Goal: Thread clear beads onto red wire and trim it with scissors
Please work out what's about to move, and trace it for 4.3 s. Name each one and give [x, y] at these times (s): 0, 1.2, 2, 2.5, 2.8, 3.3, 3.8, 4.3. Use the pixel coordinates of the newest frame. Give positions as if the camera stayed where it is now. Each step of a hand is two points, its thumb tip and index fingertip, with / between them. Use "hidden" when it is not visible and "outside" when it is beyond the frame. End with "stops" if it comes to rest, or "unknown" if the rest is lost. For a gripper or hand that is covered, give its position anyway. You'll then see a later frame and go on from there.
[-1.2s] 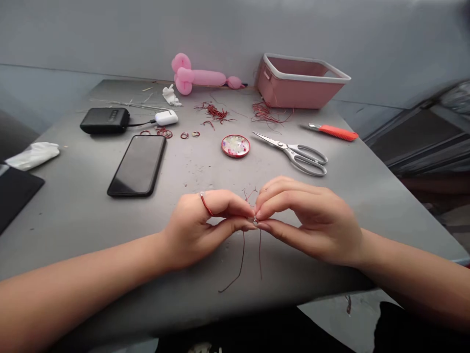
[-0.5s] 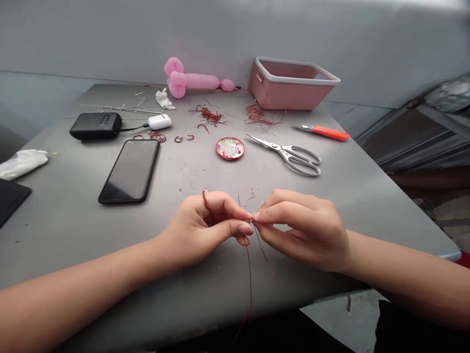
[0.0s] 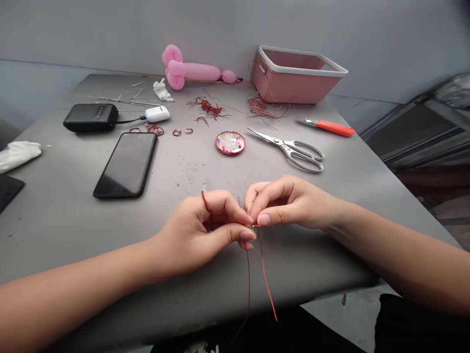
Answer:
red wire with clear bead: [253, 227] [263, 248] [248, 215] [248, 214] [251, 222] [250, 233] [249, 231] [262, 252]
left hand: [253, 236]/[245, 229] [255, 251]/[258, 263] [259, 224]/[251, 221] [253, 222]/[249, 218] [246, 229]/[249, 227] [246, 236]/[246, 234] [246, 232]/[248, 233] [259, 258]/[254, 259]
right hand: [257, 229]/[253, 228] [262, 213]/[269, 227] [285, 227]/[271, 254] unknown

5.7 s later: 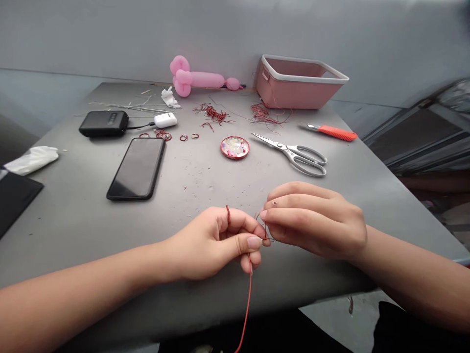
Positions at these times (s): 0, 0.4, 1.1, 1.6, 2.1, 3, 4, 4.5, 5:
red wire with clear bead: [265, 240] [266, 247] [247, 205] [250, 209] [252, 217] [253, 223] [258, 223] [262, 235] [269, 246]
left hand: [274, 246]/[262, 246] [268, 248]/[263, 253] [251, 206]/[246, 205] [259, 209]/[249, 211] [245, 220]/[248, 216] [258, 233]/[250, 219] [269, 233]/[249, 226] [266, 236]/[253, 233] [271, 247]/[269, 250]
right hand: [268, 228]/[266, 234] [269, 221]/[263, 229] [277, 221]/[265, 230] [277, 246]/[265, 254] [264, 231]/[259, 217] [260, 223]/[262, 230] [270, 222]/[264, 224] [268, 238]/[267, 240] [271, 227]/[273, 237]

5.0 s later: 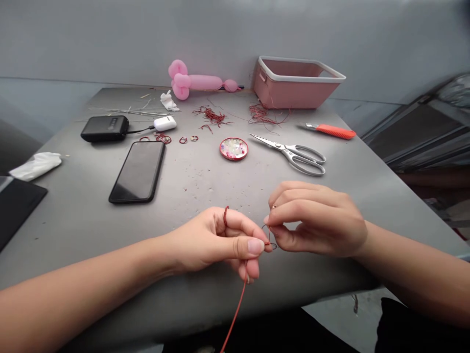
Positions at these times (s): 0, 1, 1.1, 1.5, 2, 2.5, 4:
red wire with clear bead: [268, 245] [257, 224] [258, 225] [258, 225] [252, 224] [260, 228] [262, 237]
left hand: [269, 246]/[267, 249] [260, 229]/[258, 228] [265, 233]/[259, 231] [258, 232]/[260, 231] [254, 228]/[255, 231] [267, 238]/[258, 230] [279, 247]/[253, 237]
right hand: [269, 227]/[272, 236] [283, 241]/[273, 252] [285, 245]/[279, 264] [279, 234]/[274, 249] unknown

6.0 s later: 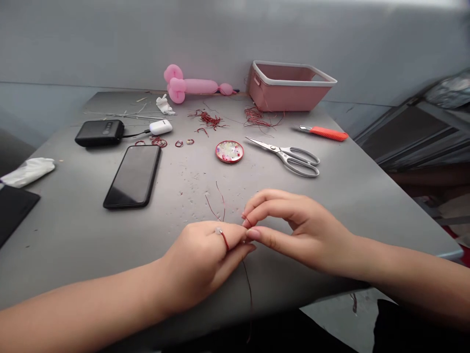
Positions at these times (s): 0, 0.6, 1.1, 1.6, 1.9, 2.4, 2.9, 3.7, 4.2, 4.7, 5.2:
red wire with clear bead: [245, 238] [250, 230] [238, 206] [248, 234] [248, 228] [248, 223] [249, 225] [252, 230] [250, 229] [254, 239] [260, 258]
left hand: [251, 244]/[252, 253] [269, 240]/[249, 234] [249, 211]/[236, 210] [255, 238]/[239, 228] [260, 226]/[243, 223] [252, 231]/[242, 218] [254, 237]/[248, 223] [255, 241]/[249, 233] [261, 237]/[248, 229] [263, 246]/[250, 241] [272, 273]/[253, 263]

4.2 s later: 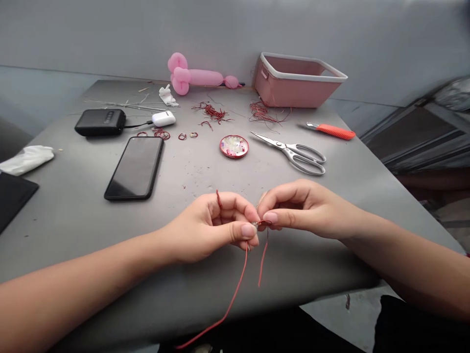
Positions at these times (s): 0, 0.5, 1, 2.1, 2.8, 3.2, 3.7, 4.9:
red wire with clear bead: [258, 225] [261, 235] [268, 255] [255, 223] [258, 220] [253, 215] [259, 227] [252, 214]
left hand: [271, 233]/[256, 225] [273, 242]/[257, 237] [282, 271]/[261, 259] [251, 229]/[260, 232] [262, 231]/[261, 222] [253, 220]/[248, 204] [255, 229]/[248, 225] [243, 210]/[251, 207]
right hand: [262, 219]/[259, 225] [265, 229]/[263, 235] [271, 242]/[266, 255] [269, 222]/[257, 229] [280, 232]/[273, 248] [292, 220]/[271, 232] [265, 235]/[261, 231] [262, 218]/[258, 218]

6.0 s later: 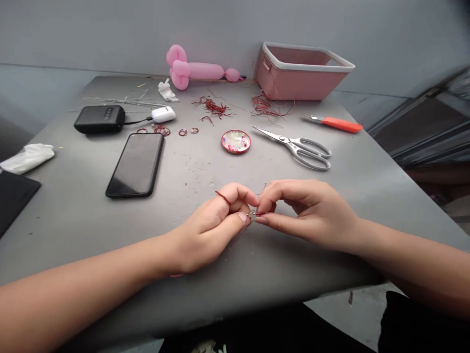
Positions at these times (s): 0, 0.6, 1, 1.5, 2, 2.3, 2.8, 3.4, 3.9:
red wire with clear bead: [253, 216] [260, 215] [257, 209] [266, 224] [263, 211] [261, 216] [260, 212] stops
left hand: [247, 211]/[256, 210] [259, 225]/[256, 220] [251, 213]/[255, 214] [250, 226]/[263, 235] [248, 221]/[263, 223] [249, 221]/[259, 225] [253, 218]/[257, 229] [259, 207]/[258, 219] [259, 205]/[256, 221]
right hand: [257, 218]/[261, 218] [266, 213]/[273, 222] [260, 207]/[260, 214] [261, 215]/[260, 223] [270, 213]/[272, 214] [266, 203]/[271, 206] [272, 190]/[280, 196] [275, 203]/[268, 219] [266, 209]/[264, 219]

